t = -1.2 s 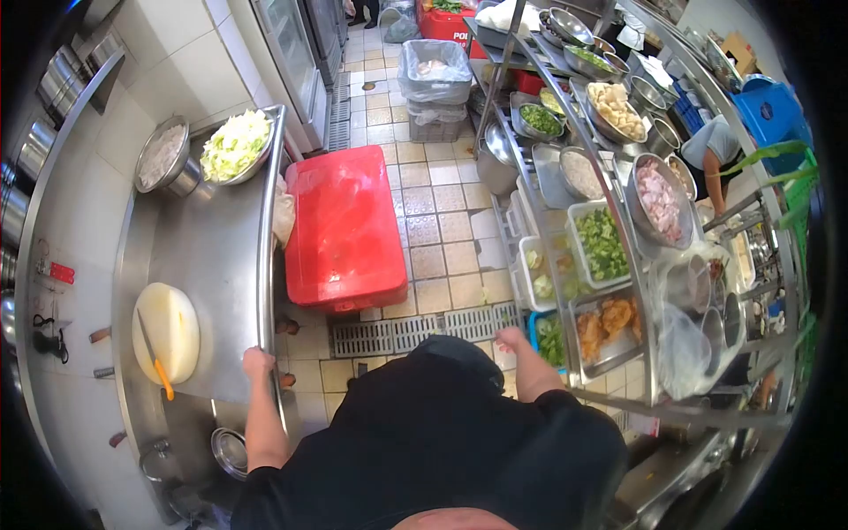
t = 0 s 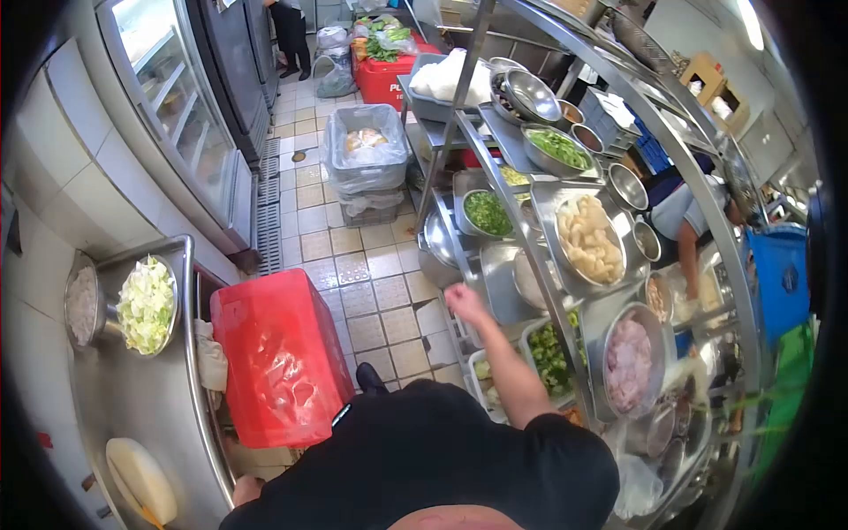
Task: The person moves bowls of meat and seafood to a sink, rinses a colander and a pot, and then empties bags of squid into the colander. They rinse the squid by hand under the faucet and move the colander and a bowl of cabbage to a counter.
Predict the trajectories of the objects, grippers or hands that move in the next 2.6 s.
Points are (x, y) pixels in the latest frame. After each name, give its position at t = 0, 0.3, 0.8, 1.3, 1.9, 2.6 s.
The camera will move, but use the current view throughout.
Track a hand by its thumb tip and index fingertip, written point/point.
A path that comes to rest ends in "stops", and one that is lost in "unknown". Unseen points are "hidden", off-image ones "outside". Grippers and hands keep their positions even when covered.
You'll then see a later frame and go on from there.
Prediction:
empty stainless steel bowl: (533, 95) (533, 95) (531, 93) (502, 87) (393, 30) (439, 57)
left hand: (257, 470)/(258, 472) (293, 403)/(298, 402) (320, 370)/(323, 371) (270, 291)/(274, 292) (275, 213)/(277, 218) (255, 235)/(258, 242)
right hand: (447, 294)/(448, 295) (438, 163)/(440, 163) (497, 90)/(515, 93) (497, 82)/(502, 77) (401, 37)/(401, 35) (425, 67)/(432, 63)

